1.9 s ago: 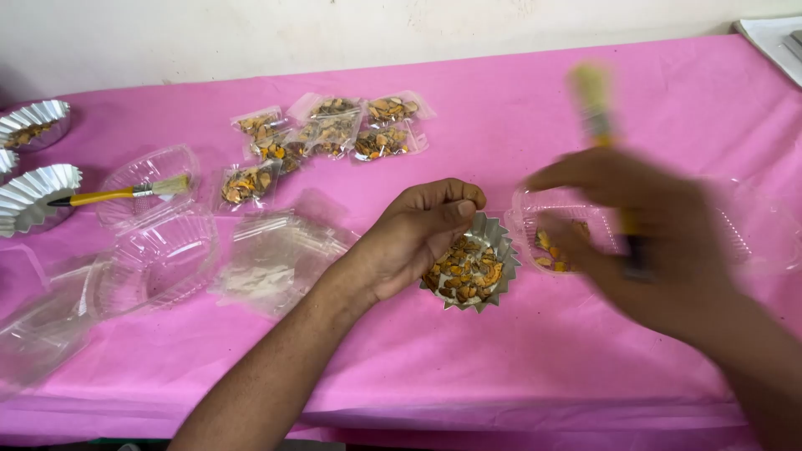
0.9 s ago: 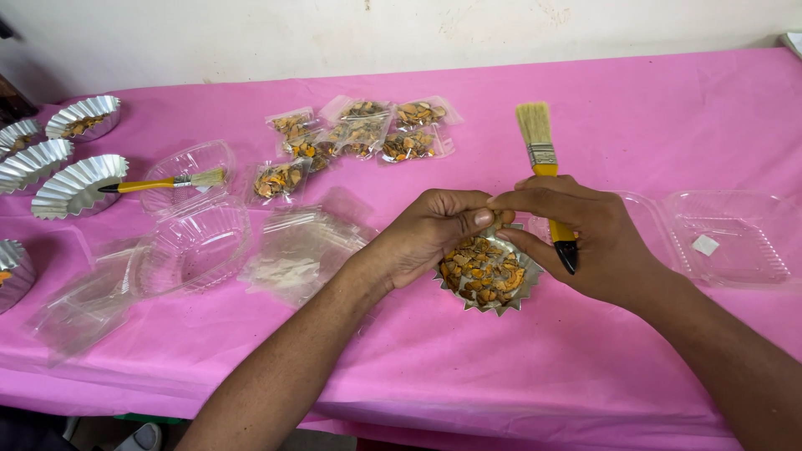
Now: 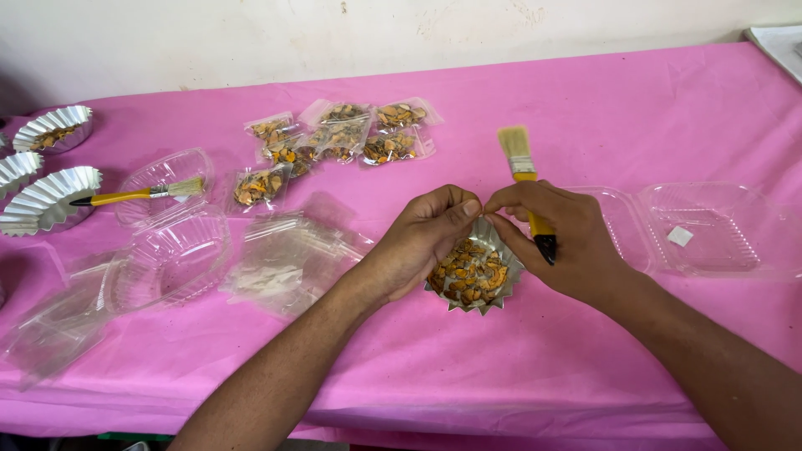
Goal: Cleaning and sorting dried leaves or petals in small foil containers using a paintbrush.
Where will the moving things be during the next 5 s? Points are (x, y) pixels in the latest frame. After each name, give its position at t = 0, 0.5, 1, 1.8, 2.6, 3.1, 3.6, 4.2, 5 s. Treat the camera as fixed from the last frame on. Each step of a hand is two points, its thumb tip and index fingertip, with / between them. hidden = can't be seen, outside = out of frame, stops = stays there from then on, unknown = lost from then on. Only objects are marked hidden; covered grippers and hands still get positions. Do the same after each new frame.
yellow-handled paintbrush: (529, 192) (529, 194) (532, 194) (621, 207) (552, 243) (549, 239) (582, 221) (514, 194) (514, 198)
dried orange-brown slice: (481, 210) (479, 202) (481, 197) (477, 211) (457, 187) (464, 191) (471, 200) (490, 215) (488, 215)
left hand: (480, 206)/(494, 216) (480, 203)/(503, 197) (473, 198)/(497, 195) (476, 211)/(493, 216) (448, 184)/(467, 186) (458, 192)/(481, 189) (472, 200)/(489, 197) (485, 212)/(482, 235) (472, 216)/(506, 220)
right hand: (491, 220)/(486, 208) (489, 218)/(487, 219) (498, 216)/(490, 221) (646, 178)/(593, 183) (562, 233)/(540, 232) (568, 237)/(544, 232) (621, 221)/(579, 198) (479, 240)/(483, 205) (494, 229)/(484, 188)

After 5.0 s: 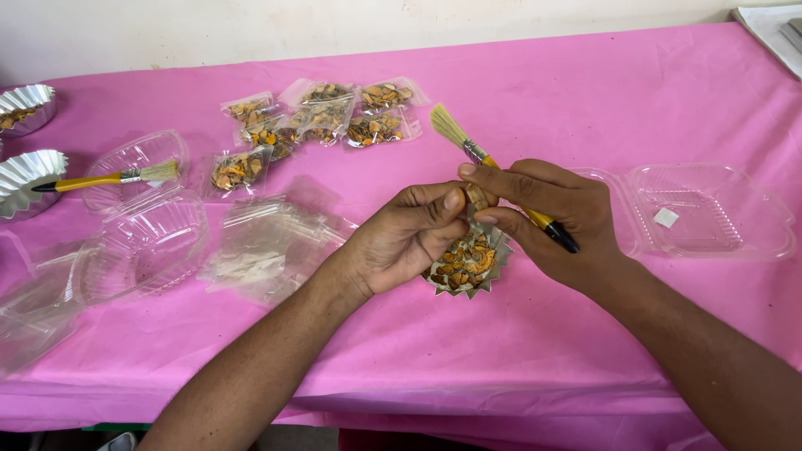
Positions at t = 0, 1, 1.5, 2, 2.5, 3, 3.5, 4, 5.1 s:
yellow-handled paintbrush: (504, 178) (594, 183) (590, 160) (583, 164) (578, 172) (510, 182) (621, 166) (506, 450) (563, 447)
dried orange-brown slice: (476, 197) (456, 173) (460, 179) (462, 182) (465, 187) (482, 202) (578, 178) hidden hidden
left hand: (460, 198)/(494, 202) (448, 176)/(454, 192) (451, 180)/(467, 191) (454, 185)/(468, 195) (456, 187)/(473, 199) (475, 209)/(464, 231) (442, 224)/(440, 238) (419, 252)/(433, 242) (449, 193)/(459, 205)
right hand: (482, 212)/(472, 168) (607, 165)/(584, 157) (608, 145)/(588, 139) (601, 147)/(582, 141) (591, 153)/(569, 150) (493, 203)/(484, 193) (590, 183)/(602, 190) outside/(690, 426) (621, 307)/(600, 282)

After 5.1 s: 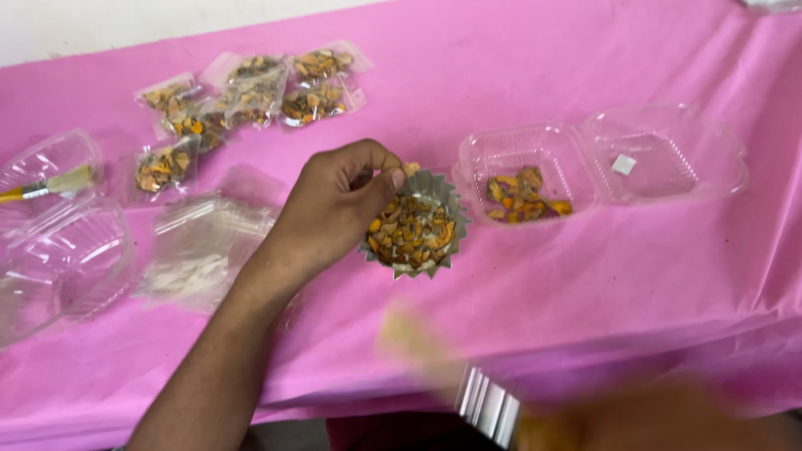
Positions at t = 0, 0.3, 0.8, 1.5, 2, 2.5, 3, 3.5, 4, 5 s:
yellow-handled paintbrush: (533, 426) (492, 152) (474, 147) (522, 157) (529, 141) (534, 164) (511, 182) (446, 152) (461, 159) (533, 155)
dried orange-brown slice: (411, 169) (426, 182) (417, 169) (395, 153) (402, 156) (400, 153) (398, 154) (419, 177) (430, 173) (405, 149)
left hand: (392, 172)/(406, 184) (409, 182)/(409, 201) (406, 170)/(421, 146) (385, 156)/(394, 141) (387, 154)/(403, 139) (382, 150)/(396, 143) (384, 151)/(396, 147) (405, 167)/(415, 192) (411, 175)/(433, 167) (391, 163)/(406, 140)
right hand: (582, 276)/(560, 252) (435, 183)/(431, 185) (420, 160)/(426, 176) (567, 111)/(502, 138) (590, 108)/(521, 126) (581, 125)/(522, 142) (535, 143)/(488, 176) (417, 190)/(417, 167) (432, 173)/(433, 178) (528, 162)/(521, 126)

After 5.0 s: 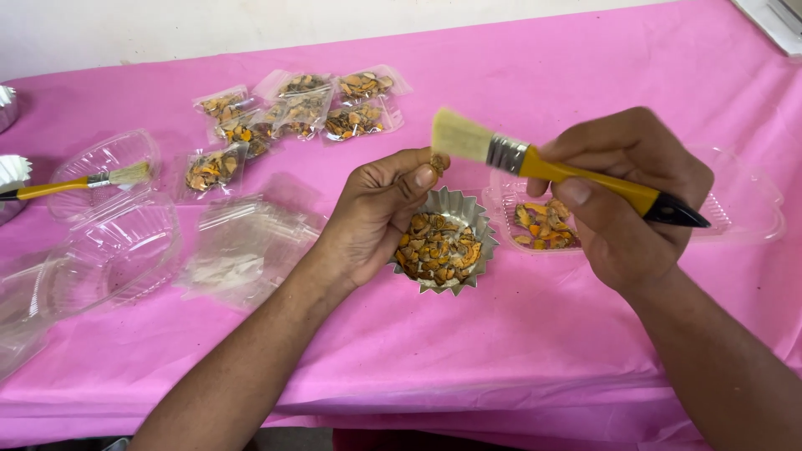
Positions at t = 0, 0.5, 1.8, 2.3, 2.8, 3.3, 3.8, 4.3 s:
yellow-handled paintbrush: (570, 175) (571, 195) (561, 177) (553, 168) (553, 152) (564, 139) (543, 83) (504, 135)
dried orange-brown slice: (436, 164) (434, 163) (257, 66) (257, 66) (304, 74) (370, 85) (466, 101) (466, 169)
left hand: (429, 176)/(444, 156) (428, 176)/(440, 159) (433, 195)/(446, 204) (227, 100)/(232, 98) (240, 80)/(244, 86) (244, 78)/(244, 78) (467, 93)/(446, 129) (458, 168)/(462, 192)
right hand: (565, 181)/(560, 147) (576, 198)/(550, 170) (556, 170)/(545, 157) (544, 174)/(527, 164) (543, 156)/(531, 148) (550, 145)/(540, 139) (498, 149)/(502, 90) (473, 185)/(475, 154)

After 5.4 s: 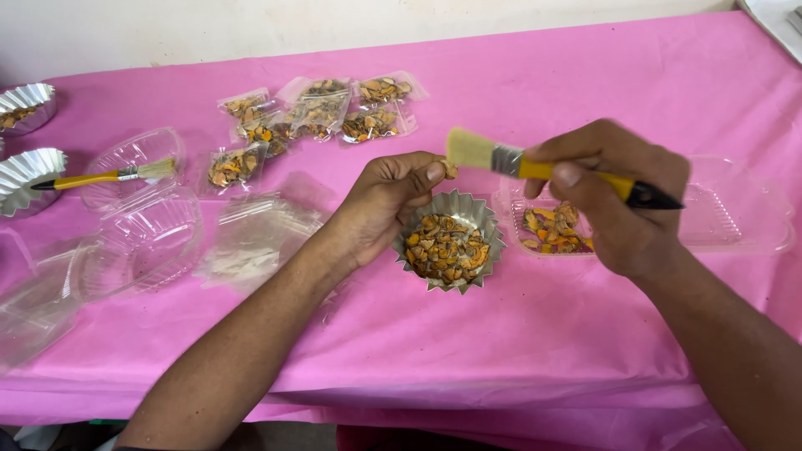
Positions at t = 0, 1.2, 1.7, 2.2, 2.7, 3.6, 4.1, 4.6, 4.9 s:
yellow-handled paintbrush: (560, 173) (504, 173) (500, 180) (535, 171) (579, 174) (581, 140) (558, 155) (515, 174) (496, 191)
dried orange-brown slice: (449, 169) (472, 199) (468, 188) (451, 184) (451, 180) (545, 168) hidden hidden hidden
left hand: (440, 169)/(446, 180) (466, 196)/(477, 209) (460, 185)/(488, 187) (441, 174)/(451, 194) (441, 171)/(442, 192) (428, 203)/(431, 208) (414, 241)/(420, 240) (458, 217)/(461, 227) (460, 215)/(456, 229)
right hand: (558, 165)/(533, 152) (464, 227)/(479, 193) (477, 201)/(477, 195) (522, 180)/(522, 153) (570, 184)/(557, 148) (539, 183)/(546, 159) (533, 182)/(529, 183) (482, 219)/(478, 186) (467, 240)/(461, 209)

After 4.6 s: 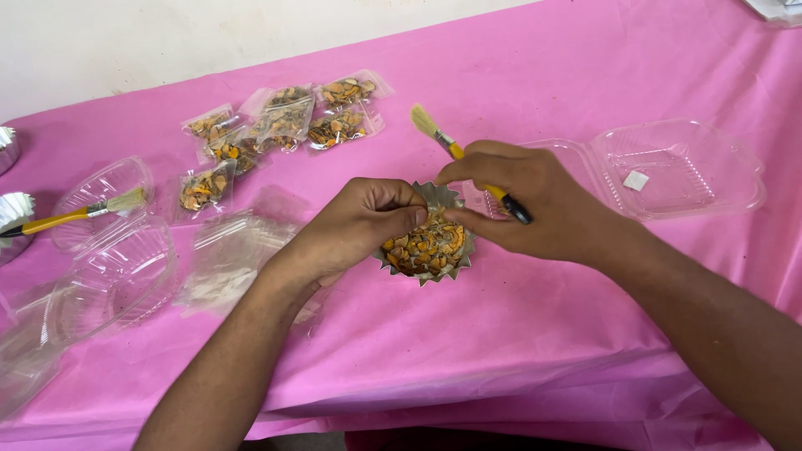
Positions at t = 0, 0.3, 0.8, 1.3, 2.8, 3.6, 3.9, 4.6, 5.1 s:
yellow-handled paintbrush: (471, 165) (456, 185) (462, 178) (455, 176) (453, 173) (516, 193) (509, 196) (520, 171) (518, 198)
dried orange-brown slice: (432, 215) (431, 214) (435, 197) (428, 194) (420, 192) (400, 169) stops
left hand: (425, 215)/(429, 224) (427, 213)/(424, 227) (418, 212)/(414, 223) (417, 197)/(440, 207) (408, 198)/(440, 188) (393, 176)/(415, 167) (388, 169)/(411, 158) (392, 174)/(415, 158) (394, 174)/(418, 162)
right hand: (446, 215)/(436, 182) (434, 237)/(424, 207) (442, 210)/(435, 193) (436, 206)/(428, 198) (440, 208)/(423, 175) (509, 193)/(490, 185) (501, 192)/(479, 188) (521, 165)/(506, 149) (514, 182)/(495, 181)

